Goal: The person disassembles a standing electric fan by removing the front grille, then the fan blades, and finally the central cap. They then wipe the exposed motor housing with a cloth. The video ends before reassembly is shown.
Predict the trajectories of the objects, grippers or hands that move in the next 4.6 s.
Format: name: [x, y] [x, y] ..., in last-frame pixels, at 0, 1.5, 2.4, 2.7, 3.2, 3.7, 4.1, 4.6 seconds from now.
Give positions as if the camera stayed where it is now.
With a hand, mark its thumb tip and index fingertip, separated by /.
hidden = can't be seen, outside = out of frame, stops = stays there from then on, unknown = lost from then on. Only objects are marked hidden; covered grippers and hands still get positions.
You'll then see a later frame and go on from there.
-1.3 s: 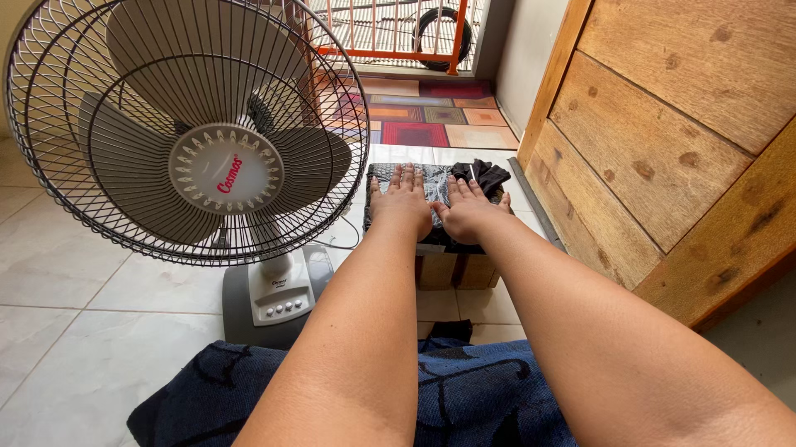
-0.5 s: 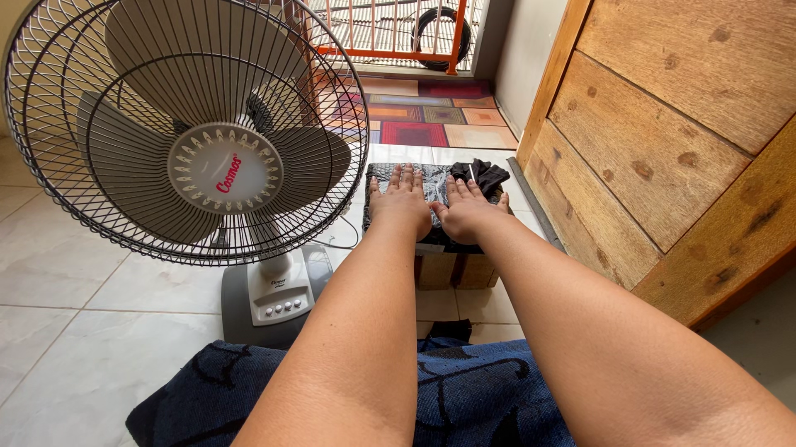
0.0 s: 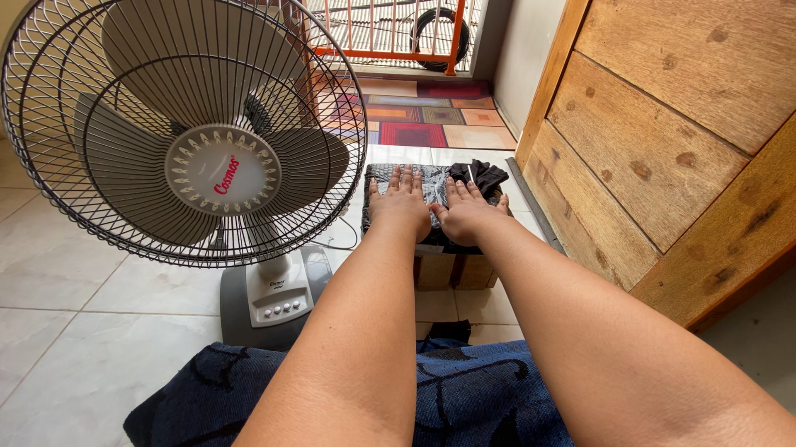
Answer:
black and yellow screwdriver: [471, 176] [471, 176] [471, 176] [471, 176] [475, 174] [475, 173] [476, 178] [485, 196]
left hand: [419, 203]/[417, 171] [422, 202]/[419, 171] [419, 221]/[428, 193] [420, 227]/[429, 196] [423, 233]/[425, 222] [422, 239]/[425, 213] [419, 240]/[423, 215] [419, 243]/[423, 223]

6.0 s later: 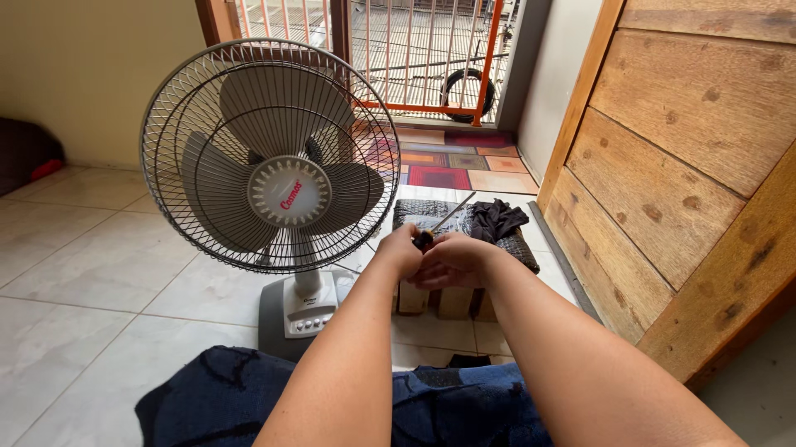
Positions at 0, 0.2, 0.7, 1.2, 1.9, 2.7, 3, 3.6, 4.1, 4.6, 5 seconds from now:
black and yellow screwdriver: [432, 232] [407, 250] [423, 180] [414, 218] [393, 227] [356, 299] [372, 284] [344, 282] [339, 274] [337, 271] [331, 271]
left hand: [418, 255]/[415, 237] [393, 270]/[392, 251] [414, 214]/[399, 195] [361, 197]/[338, 151] [341, 162]/[312, 104] [395, 211]/[403, 198] [380, 309]/[371, 299] [337, 303]/[335, 287] [329, 294]/[334, 274] [330, 287]/[330, 275] [327, 282]/[311, 281]
right hand: [420, 262]/[414, 259] [430, 244]/[431, 246] [420, 169]/[410, 182] [399, 200]/[402, 207] [397, 186]/[400, 205] [359, 286]/[357, 290] [369, 290]/[369, 294] [362, 268]/[361, 260] [386, 228]/[379, 229] stops

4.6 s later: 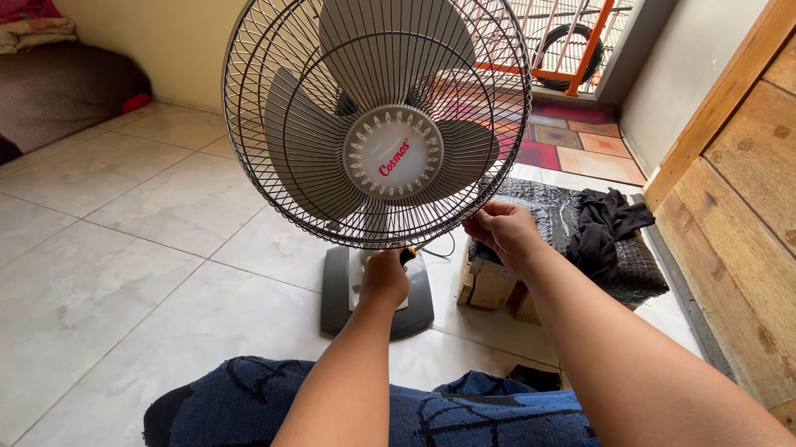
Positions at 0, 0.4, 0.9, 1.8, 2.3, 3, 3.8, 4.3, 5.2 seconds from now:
black and yellow screwdriver: [412, 251] [407, 250] [410, 250] [410, 250] [408, 250] [414, 253] [423, 262] [420, 256] [418, 252]
left hand: [401, 266]/[401, 253] [399, 261]/[381, 257] [401, 263]/[389, 258] [396, 258]/[391, 255] [396, 256]/[391, 254] [400, 261]/[396, 261] [415, 281]/[418, 276] [413, 281]/[407, 266] [377, 252]/[386, 272]

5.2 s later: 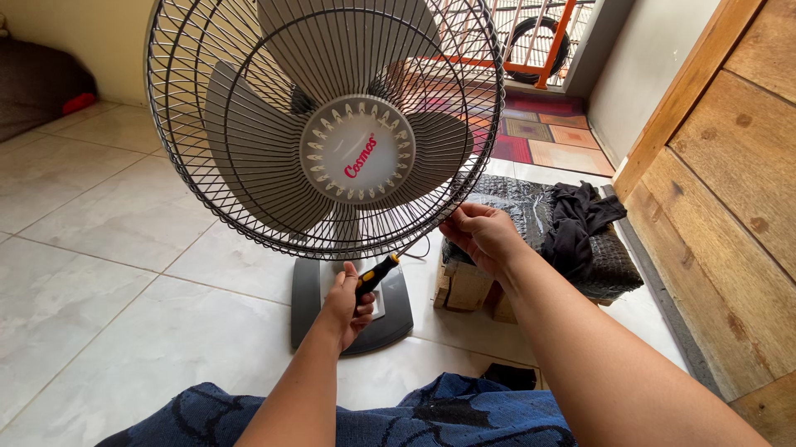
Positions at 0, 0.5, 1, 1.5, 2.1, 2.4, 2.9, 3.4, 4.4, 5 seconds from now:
left hand: [347, 262]/[359, 282] [354, 264]/[363, 274] [349, 264]/[367, 281] [352, 262]/[365, 273] [345, 259]/[360, 275] [354, 262]/[364, 273] [356, 261]/[369, 276] [357, 268]/[374, 296] [359, 263]/[368, 291] [362, 262]/[367, 278]

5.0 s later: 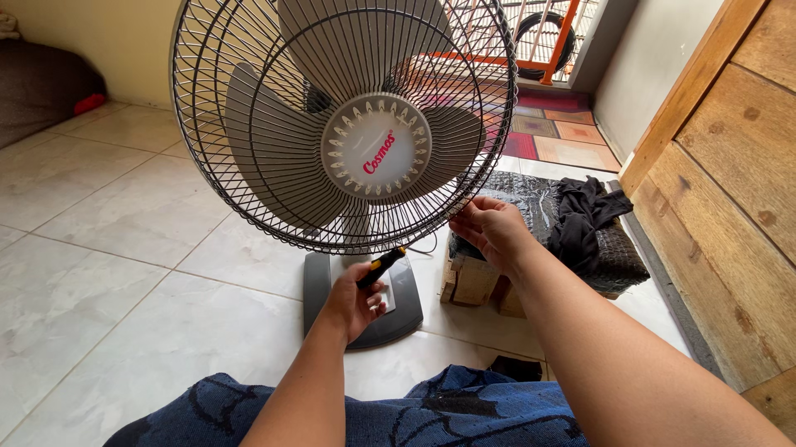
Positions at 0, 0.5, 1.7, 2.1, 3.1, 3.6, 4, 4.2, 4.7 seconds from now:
left hand: [369, 258]/[374, 273] [365, 257]/[372, 284] [362, 262]/[381, 289] [361, 262]/[378, 281] [377, 258]/[383, 288] [372, 254]/[380, 276] [375, 264]/[380, 288] [370, 260]/[376, 275] [367, 255]/[375, 280]

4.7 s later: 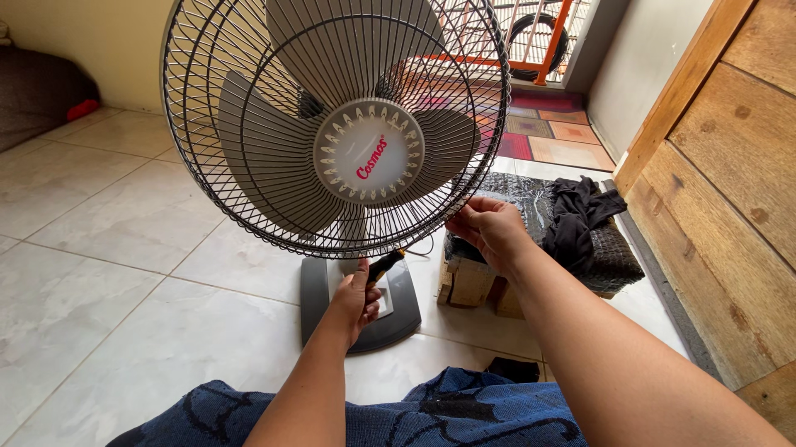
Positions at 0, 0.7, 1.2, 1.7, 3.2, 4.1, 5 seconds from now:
left hand: [362, 257]/[371, 282] [382, 273]/[369, 273] [371, 268]/[380, 275] [363, 260]/[374, 277] [364, 259]/[376, 280] [381, 265]/[385, 278] [376, 265]/[379, 285]
right hand: [462, 205]/[452, 205] [461, 204]/[452, 204] [462, 204]/[452, 206] [462, 204]/[453, 205] [463, 203]/[455, 204] [465, 198]/[472, 197] [471, 215]/[472, 202]

